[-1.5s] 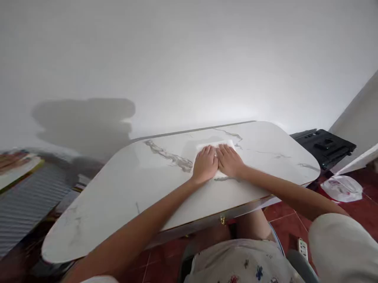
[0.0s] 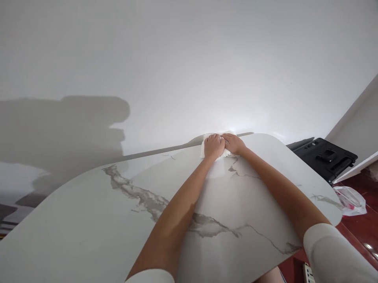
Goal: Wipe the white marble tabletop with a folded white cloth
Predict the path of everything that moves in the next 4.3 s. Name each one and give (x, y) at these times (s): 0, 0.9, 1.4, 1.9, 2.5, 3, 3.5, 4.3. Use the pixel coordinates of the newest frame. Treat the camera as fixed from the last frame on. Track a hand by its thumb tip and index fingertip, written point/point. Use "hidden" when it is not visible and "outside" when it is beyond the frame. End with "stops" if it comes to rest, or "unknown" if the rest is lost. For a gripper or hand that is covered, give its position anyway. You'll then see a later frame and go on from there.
folded white cloth: (219, 145) (233, 199) (266, 211) (242, 151) (239, 141) (256, 161) (294, 195) (261, 141)
left hand: (221, 139)/(222, 140) (230, 195)/(232, 176) (266, 204)/(262, 182) (242, 149)/(244, 144) (242, 139)/(241, 133) (260, 158)/(256, 146) (298, 190)/(289, 171) (267, 139)/(266, 132)
right hand: (223, 141)/(219, 136) (238, 198)/(232, 178) (271, 208)/(261, 186) (246, 152)/(241, 143) (244, 140)/(239, 133) (263, 159)/(257, 149) (301, 191)/(289, 173) (269, 139)/(264, 133)

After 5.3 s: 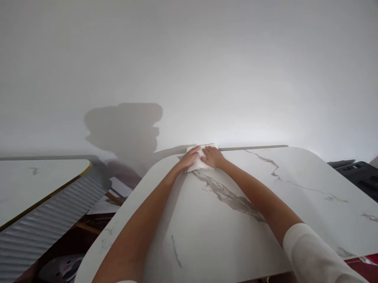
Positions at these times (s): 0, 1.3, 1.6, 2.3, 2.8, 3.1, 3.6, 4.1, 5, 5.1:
folded white cloth: (201, 156) (156, 267) (181, 207) (190, 158) (208, 161) (208, 178) (205, 237) (233, 203) (217, 156) (223, 154)
left hand: (197, 152)/(200, 147) (149, 252)/(155, 224) (180, 198)/(180, 185) (188, 154)/(191, 149) (206, 157)/(209, 150) (207, 173)/(211, 164) (202, 224)/(205, 201) (232, 196)/(231, 181) (216, 152)/(217, 149) (222, 150)/(224, 148)
right hand: (200, 158)/(202, 151) (154, 275)/(160, 232) (182, 204)/(180, 192) (191, 154)/(190, 151) (209, 158)/(209, 152) (209, 175)/(210, 165) (207, 233)/(205, 207) (237, 199)/(231, 185) (219, 153)/(216, 148) (225, 152)/(222, 146)

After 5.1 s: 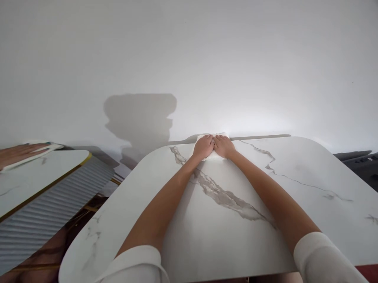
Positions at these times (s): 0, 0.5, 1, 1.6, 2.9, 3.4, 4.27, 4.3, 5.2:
folded white cloth: (213, 146) (222, 167) (225, 232) (241, 165) (255, 172) (261, 232) (263, 160) (260, 158) (277, 151)
left hand: (212, 141)/(215, 139) (222, 163)/(223, 153) (223, 221)/(223, 195) (240, 161)/(241, 154) (256, 166)/(256, 155) (258, 219)/(257, 194) (264, 155)/(263, 147) (261, 153)/(261, 146) (282, 148)/(280, 140)
right hand: (214, 143)/(213, 137) (225, 167)/(224, 155) (231, 229)/(225, 203) (245, 163)/(238, 153) (260, 170)/(257, 157) (268, 230)/(258, 202) (266, 157)/(260, 148) (264, 156)/(258, 147) (282, 150)/(278, 142)

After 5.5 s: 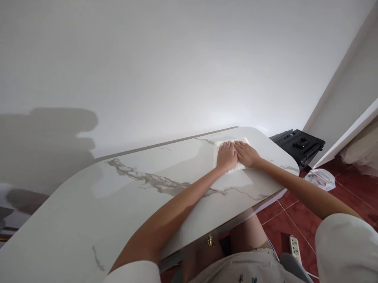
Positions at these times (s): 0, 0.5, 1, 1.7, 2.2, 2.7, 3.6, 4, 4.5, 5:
folded white cloth: (232, 155) (251, 183) (253, 156) (236, 133) (256, 138) (277, 161) (111, 268) outside (56, 202) (119, 163)
left hand: (234, 151)/(233, 143) (250, 179)/(248, 163) (255, 152)/(252, 143) (238, 128)/(236, 125) (259, 134)/(256, 128) (281, 158)/(275, 148) (103, 264)/(119, 227) outside/(9, 259) (46, 201)/(64, 184) (112, 161)/(122, 151)
right hand: (236, 152)/(233, 144) (254, 180)/(246, 165) (256, 153)/(249, 145) (239, 129)/(233, 125) (259, 135)/(254, 129) (281, 159)/(273, 149) (104, 277)/(115, 232) outside (45, 205)/(58, 184) (113, 163)/(119, 152)

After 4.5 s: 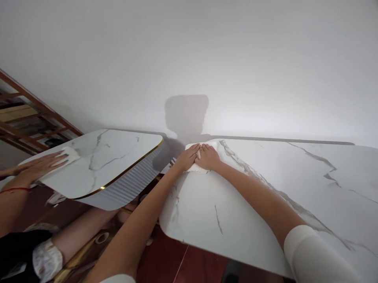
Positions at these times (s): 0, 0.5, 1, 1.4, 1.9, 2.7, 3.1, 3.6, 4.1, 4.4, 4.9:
folded white cloth: (198, 156) (226, 144) (219, 156) (200, 188) (226, 196) (235, 145) (250, 150) (236, 192) (262, 223) (268, 183) (257, 149)
left hand: (196, 154)/(202, 147) (224, 141)/(229, 135) (216, 154)/(222, 147) (195, 185)/(204, 172) (221, 191)/(227, 176) (233, 142)/(237, 136) (247, 148)/(251, 141) (232, 187)/(237, 173) (260, 214)/(262, 191) (268, 178)/(268, 165) (257, 145)/(258, 139)
right hand: (196, 157)/(201, 146) (225, 143)/(228, 135) (216, 158)/(221, 147) (195, 192)/(202, 172) (224, 200)/(227, 178) (234, 145)/(236, 137) (247, 151)/(251, 142) (234, 195)/(237, 175) (267, 227)/(261, 197) (270, 186)/(266, 167) (259, 149)/(258, 139)

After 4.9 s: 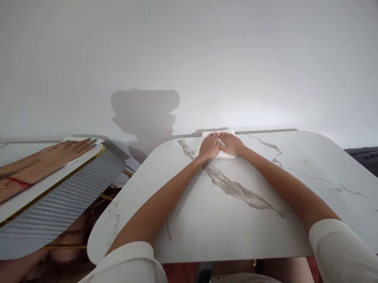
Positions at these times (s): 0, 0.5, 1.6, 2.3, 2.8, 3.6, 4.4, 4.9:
folded white cloth: (218, 145) (237, 146) (261, 213) (247, 146) (260, 138) (265, 195) (295, 159) (282, 135)
left hand: (217, 141)/(219, 134) (235, 143)/(237, 136) (261, 207)/(259, 185) (246, 142)/(247, 136) (263, 136)/(263, 130) (268, 190)/(266, 173) (299, 154)/(298, 146) (286, 132)/(286, 129)
right hand: (218, 145)/(218, 135) (237, 147)/(237, 136) (265, 216)/(257, 189) (248, 146)/(245, 137) (264, 139)/(262, 131) (270, 197)/(265, 176) (299, 159)/(293, 147) (286, 136)/(283, 128)

